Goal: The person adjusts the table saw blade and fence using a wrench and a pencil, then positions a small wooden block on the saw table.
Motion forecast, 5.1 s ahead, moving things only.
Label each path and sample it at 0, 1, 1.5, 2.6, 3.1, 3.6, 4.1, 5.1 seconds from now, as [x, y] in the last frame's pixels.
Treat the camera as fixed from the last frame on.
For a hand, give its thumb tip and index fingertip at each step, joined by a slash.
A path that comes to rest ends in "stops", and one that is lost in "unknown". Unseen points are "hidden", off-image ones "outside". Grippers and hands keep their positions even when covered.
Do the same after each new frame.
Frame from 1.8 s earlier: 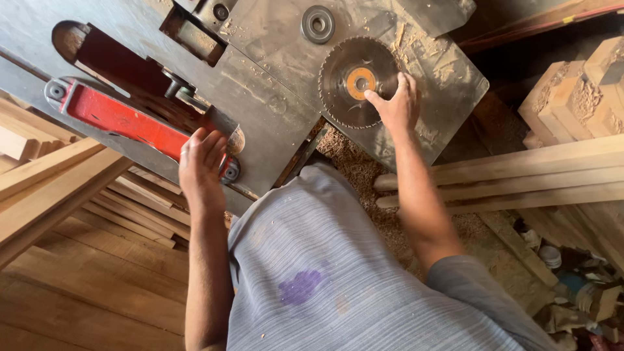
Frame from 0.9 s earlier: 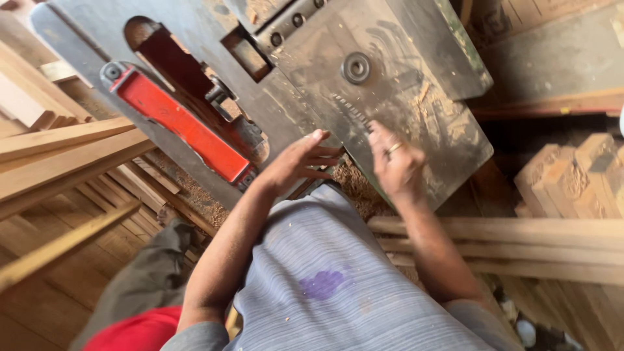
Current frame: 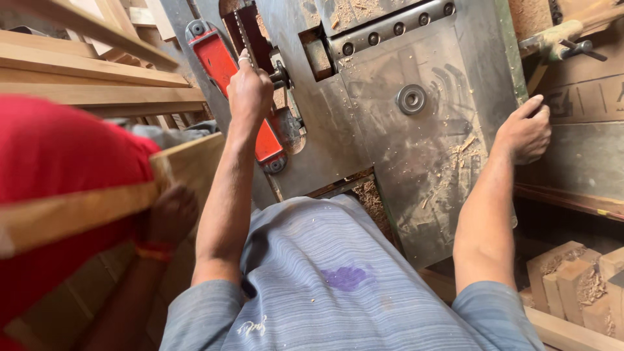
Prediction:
circular saw blade: [246, 47] [243, 47] [248, 48] [281, 73] stops
round metal flange washer: [411, 99] [411, 99] [411, 99] [411, 99] [418, 109] [281, 139] [279, 114] [277, 75]
left hand: [257, 72]/[242, 51] [251, 66]/[250, 65] [259, 66]/[260, 69] [257, 49]/[280, 55] [245, 80]/[260, 78] [282, 128]/[284, 132] [260, 60]/[261, 62] [270, 60]/[277, 69]
right hand: [537, 98]/[530, 114] [536, 95]/[530, 110] [538, 93]/[531, 107] [541, 83]/[536, 92] [411, 107]/[434, 93] [312, 135]/[311, 121] [386, 135]/[390, 133] [382, 131]/[385, 131]

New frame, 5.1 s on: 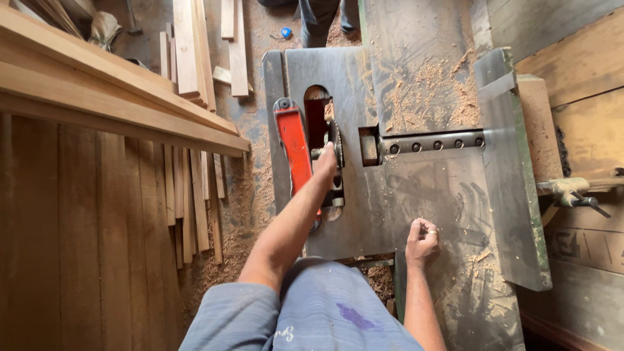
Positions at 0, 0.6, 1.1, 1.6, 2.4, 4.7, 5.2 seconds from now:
round metal flange washer: [332, 153] [330, 152] [309, 147] stops
left hand: [329, 141]/[331, 149] [328, 142]/[333, 146] [300, 164]/[296, 156] [321, 190]/[319, 182] [315, 190]/[320, 180] [277, 197]/[281, 198] [315, 207]/[312, 181]
right hand: [417, 220]/[419, 221] [417, 220]/[419, 220] [420, 215]/[421, 216] [428, 219]/[424, 221] [419, 219]/[418, 221] outside [329, 191]/[319, 193]

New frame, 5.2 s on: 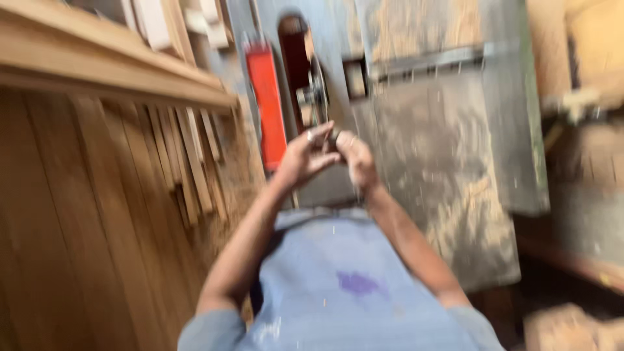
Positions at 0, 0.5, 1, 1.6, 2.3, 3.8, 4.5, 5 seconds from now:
small metal arbor nut: [332, 138] [303, 136] [309, 140] hidden hidden hidden hidden hidden
left hand: [334, 155]/[328, 128] [308, 150]/[308, 132] [316, 147]/[314, 134] [311, 108]/[309, 103] [306, 95]/[306, 97] [308, 95]/[306, 103] [308, 94]/[306, 101] [304, 92]/[302, 100]
right hand: [347, 138]/[335, 142] [305, 142]/[307, 139] [313, 148]/[318, 146] [316, 142]/[316, 133] [322, 111]/[309, 111] [317, 111]/[309, 110] [307, 106]/[299, 106] [306, 116]/[299, 115]

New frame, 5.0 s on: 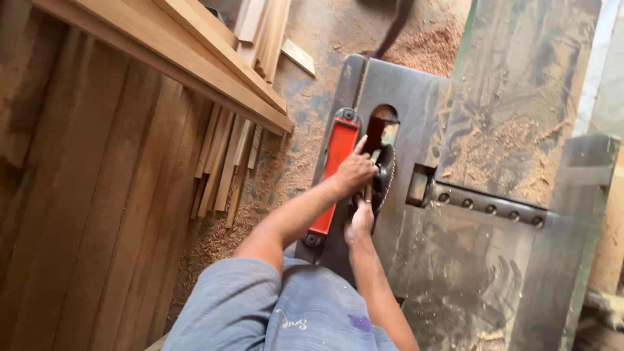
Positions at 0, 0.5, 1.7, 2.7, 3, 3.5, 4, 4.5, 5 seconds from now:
left hand: [370, 168]/[365, 172] [366, 148]/[372, 146] [371, 153]/[373, 154] [378, 175]/[383, 175] [387, 173]/[393, 166] [369, 151]/[376, 153] [361, 135]/[362, 134] [365, 154]/[365, 149] [365, 179]/[364, 173]
right hand: [359, 187]/[353, 181] [351, 184]/[348, 178] [351, 187]/[348, 182] [389, 184]/[388, 174] [368, 184]/[368, 175] [354, 171]/[357, 165] [393, 237]/[393, 225] outside outside

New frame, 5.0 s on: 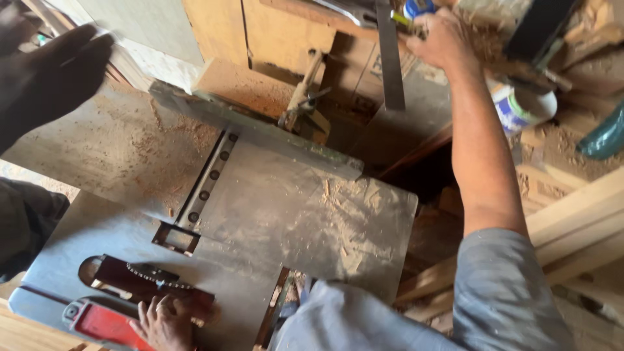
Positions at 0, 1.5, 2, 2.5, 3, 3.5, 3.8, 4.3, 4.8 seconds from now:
open-ended steel wrench: [341, 10] [341, 10] [341, 10] [330, 1] outside outside outside outside [256, 166]
L-shaped socket wrench: hidden hidden hidden hidden hidden hidden hidden outside [271, 122]
left hand: [177, 295]/[172, 294] [160, 293]/[163, 294] [162, 295]/[163, 296] [161, 295]/[162, 295] [164, 295]/[162, 294] [172, 296]/[170, 294] stops

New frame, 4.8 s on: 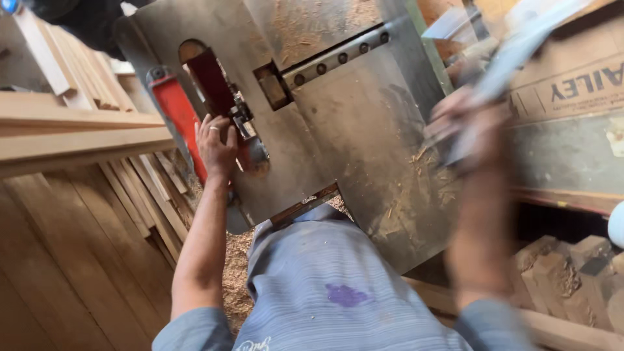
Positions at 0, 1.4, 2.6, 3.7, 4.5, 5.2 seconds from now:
small metal arbor nut: hidden [233, 124] [233, 120] [221, 99] hidden hidden
open-ended steel wrench: [487, 93] [220, 146] [205, 78] [209, 110] [203, 82] hidden
L-shaped socket wrench: [507, 63] [363, 150] [310, 75] [311, 61] [318, 61] [317, 52]
left hand: [235, 128]/[232, 122] [221, 150]/[223, 150] [206, 76]/[204, 76] [211, 108]/[212, 111] [214, 73]/[206, 69] [208, 65]/[199, 43]
right hand: [463, 113]/[455, 98] [364, 153]/[360, 158] [302, 79]/[300, 74] [286, 66]/[294, 59] [286, 63]/[293, 56] [293, 46]/[305, 39]

